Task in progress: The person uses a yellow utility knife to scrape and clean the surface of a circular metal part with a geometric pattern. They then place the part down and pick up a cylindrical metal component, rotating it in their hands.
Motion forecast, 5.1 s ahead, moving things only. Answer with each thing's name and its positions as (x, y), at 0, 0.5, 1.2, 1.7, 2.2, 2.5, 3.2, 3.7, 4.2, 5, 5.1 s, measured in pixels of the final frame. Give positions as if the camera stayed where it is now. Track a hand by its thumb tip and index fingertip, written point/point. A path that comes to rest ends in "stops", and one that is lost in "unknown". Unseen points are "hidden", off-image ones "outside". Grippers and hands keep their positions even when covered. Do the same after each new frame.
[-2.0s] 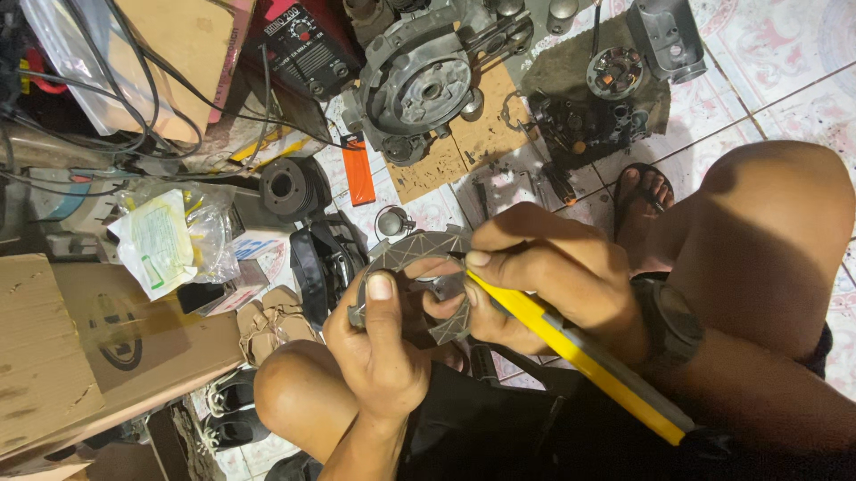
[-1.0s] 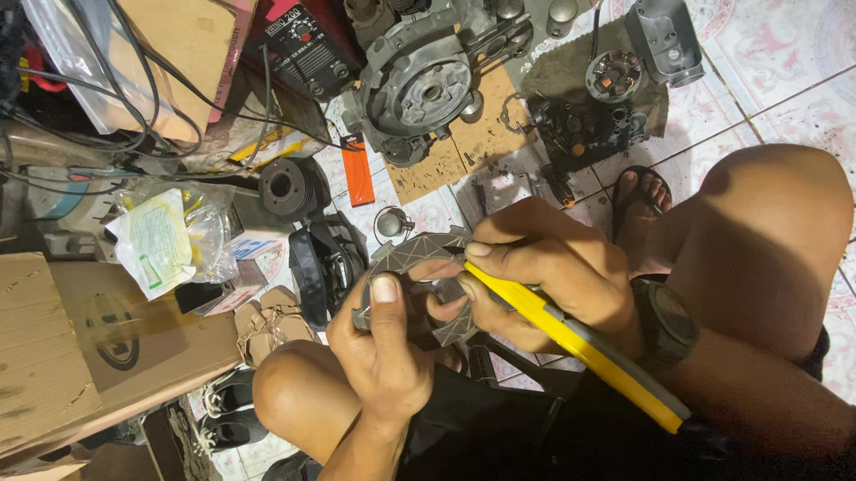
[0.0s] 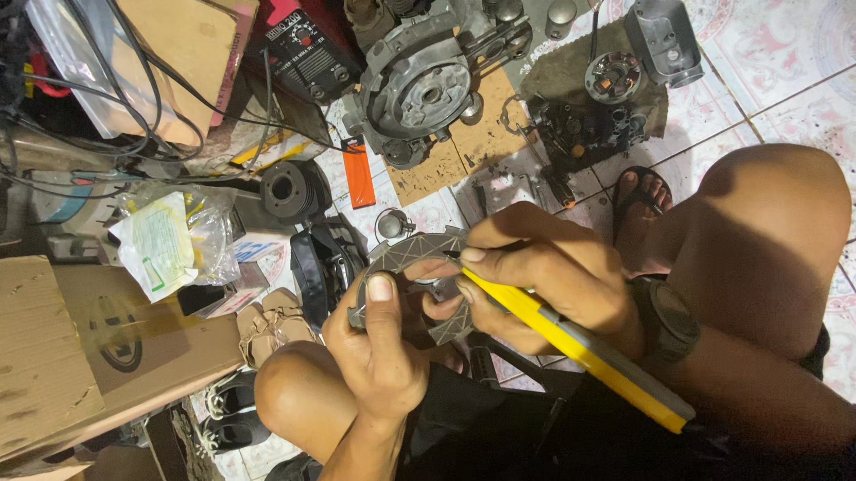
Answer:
yellow utility knife: (572, 341) (566, 333) (590, 338) (581, 280) (623, 303) (579, 310) (562, 322) (555, 333) (555, 341) (549, 347) (547, 347)
ring-shaped metal plate with geometric grooves: (417, 289) (417, 288) (418, 283) (429, 281) (434, 280) (423, 281) (415, 283) (414, 283) (413, 290) stops
left hand: (379, 285)/(439, 278) (382, 283)/(433, 274) (370, 282)/(420, 286) (382, 281)/(430, 271) (388, 274)/(437, 279) (379, 275)/(431, 270) (373, 282)/(425, 276) (373, 282)/(426, 273) (371, 286)/(424, 281) (371, 287)/(428, 273) (371, 285)/(428, 274)
right hand: (477, 269)/(476, 284) (468, 261)/(480, 290) (475, 273)/(493, 263) (486, 218)/(487, 199) (530, 233)/(510, 180) (487, 259)/(499, 230) (482, 295)/(475, 251) (463, 282)/(479, 260) (474, 272)/(507, 329) (475, 273)/(506, 332) (478, 275)/(499, 319)

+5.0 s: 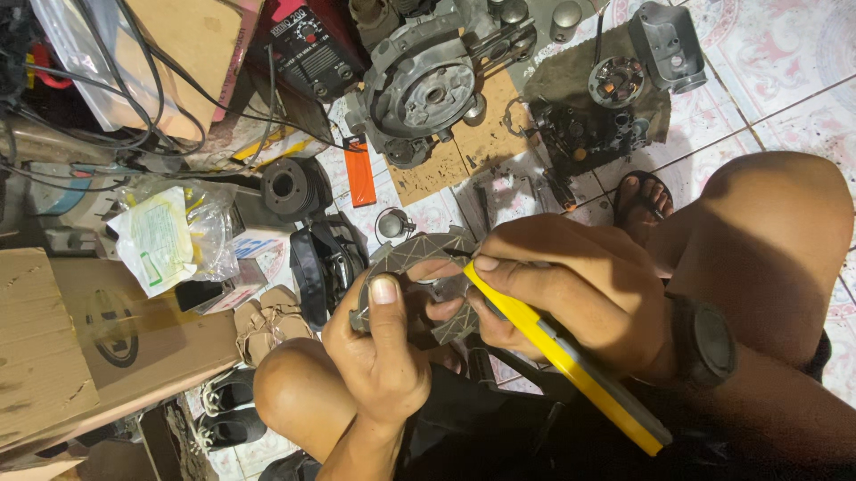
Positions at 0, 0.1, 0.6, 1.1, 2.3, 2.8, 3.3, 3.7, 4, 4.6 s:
yellow utility knife: (562, 350) (559, 350) (561, 354) (572, 360) (579, 363) (584, 358) (591, 351) (588, 347) (587, 354) (590, 355)
left hand: (380, 287)/(437, 274) (380, 285)/(436, 274) (381, 284)/(438, 283) (385, 285)/(438, 283) (387, 287)/(442, 293) (386, 285)/(441, 285) (384, 287)/(440, 290) (388, 288)/(444, 290) (389, 287)/(446, 291) (386, 286)/(442, 283)
right hand: (487, 274)/(517, 334) (490, 276)/(509, 321) (475, 295)/(479, 275) (481, 302)/(491, 281) (483, 311)/(490, 281) (485, 307)/(492, 275) (488, 303)/(489, 273) (482, 302)/(489, 264) (485, 295)/(496, 270) (487, 306)/(492, 277)

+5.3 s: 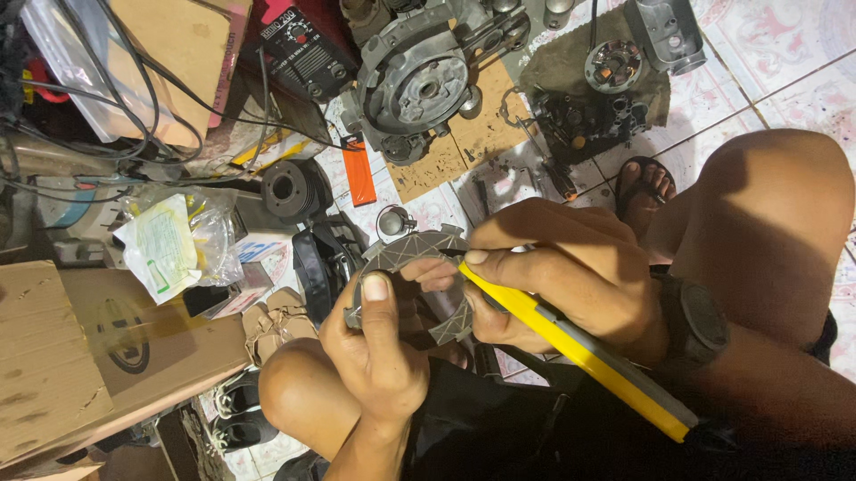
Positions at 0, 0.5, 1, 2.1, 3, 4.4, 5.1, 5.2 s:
yellow utility knife: (575, 345) (581, 347) (578, 348) (581, 345) (556, 237) (498, 267) (521, 249) (545, 245)
ring-shaped metal plate with geometric grooves: (415, 287) (417, 288) (417, 286) (415, 281) (434, 267) (405, 287) stops
left hand: (374, 284)/(433, 281) (376, 286)/(439, 286) (377, 284)/(437, 281) (377, 281)/(433, 270) (392, 259)/(439, 248) (349, 295)/(401, 262) (352, 298)/(428, 258) (347, 302)/(448, 261)
right hand: (469, 292)/(472, 266) (472, 300)/(476, 270) (473, 302)/(476, 268) (480, 305)/(485, 269) (467, 250)/(479, 169) (418, 262)/(414, 215) (445, 225)/(436, 176) (460, 208)/(446, 166)

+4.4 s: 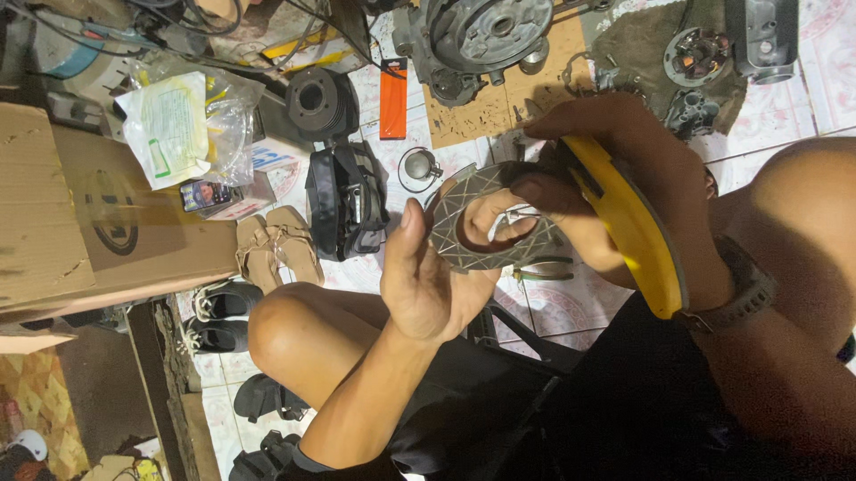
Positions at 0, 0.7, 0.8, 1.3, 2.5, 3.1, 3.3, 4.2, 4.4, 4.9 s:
yellow utility knife: (622, 218) (665, 202) (719, 199) (668, 260) (656, 283) (658, 293) (660, 292) (649, 291) stops
ring-shaped metal plate with geometric grooves: (492, 218) (496, 221) (493, 215) (486, 222) (486, 230) (485, 230) (488, 230) (490, 233) (487, 234) (494, 238)
left hand: (419, 214)/(490, 191) (434, 215)/(530, 192) (429, 218)/(547, 201) (409, 210)/(498, 173) (415, 219)/(489, 160) (417, 218)/(489, 162) (418, 218)/(492, 164) (421, 219)/(496, 169) (421, 220)/(498, 171) (426, 222)/(506, 182)
right hand: (519, 193)/(541, 136) (571, 156)/(590, 92) (615, 135)/(625, 77) (562, 235)/(568, 203) (555, 232)/(562, 201) (566, 215)/(559, 207) (575, 212)/(562, 218) (569, 213)/(554, 211) (572, 209)/(559, 217) (556, 210)/(549, 212)

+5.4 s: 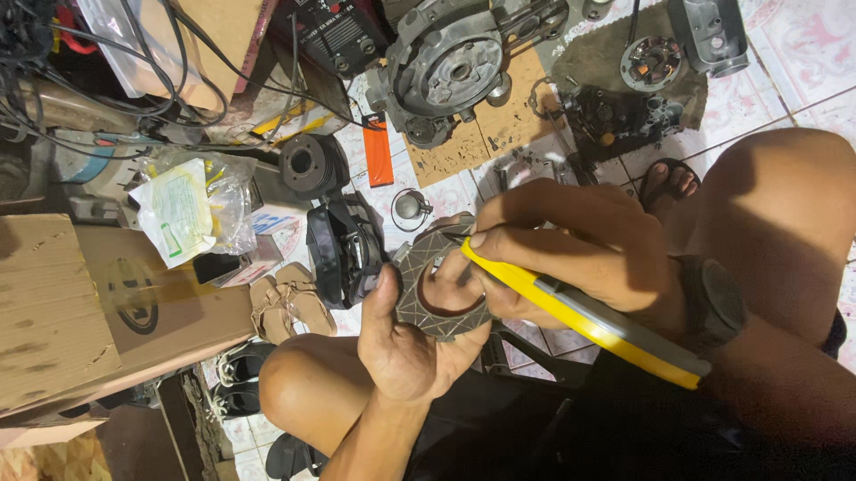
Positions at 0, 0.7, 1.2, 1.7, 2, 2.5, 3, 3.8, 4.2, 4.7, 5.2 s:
yellow utility knife: (576, 307) (668, 253) (584, 222) (587, 210) (587, 213) (637, 255) (595, 249) (585, 262) (581, 274) (576, 290) (571, 301)
ring-shaped metal plate with geometric grooves: (445, 282) (461, 280) (462, 269) (462, 264) (466, 257) (451, 249) stops
left hand: (387, 277)/(452, 229) (392, 274)/(463, 252) (394, 265)/(465, 221) (392, 259)/(465, 215) (398, 253)/(486, 217) (387, 261)/(467, 221) (385, 260)/(453, 213) (392, 264)/(452, 217) (393, 265)/(446, 214) (391, 268)/(449, 229) (393, 267)/(444, 228)
right hand: (484, 270)/(482, 249) (505, 237)/(510, 226) (481, 221)/(502, 149) (492, 200)/(511, 140) (495, 212)/(504, 149) (531, 227)/(536, 184) (491, 223)/(518, 190) (482, 227)/(523, 245) (477, 231)/(518, 251) (480, 247)/(489, 238) (471, 251)/(499, 254)

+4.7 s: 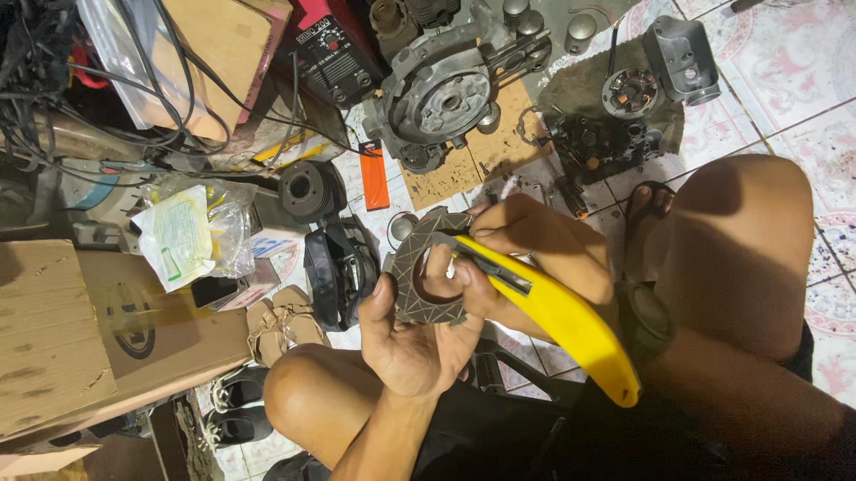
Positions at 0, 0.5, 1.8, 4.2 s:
yellow utility knife: (554, 306) (548, 316) (553, 320) (557, 325)

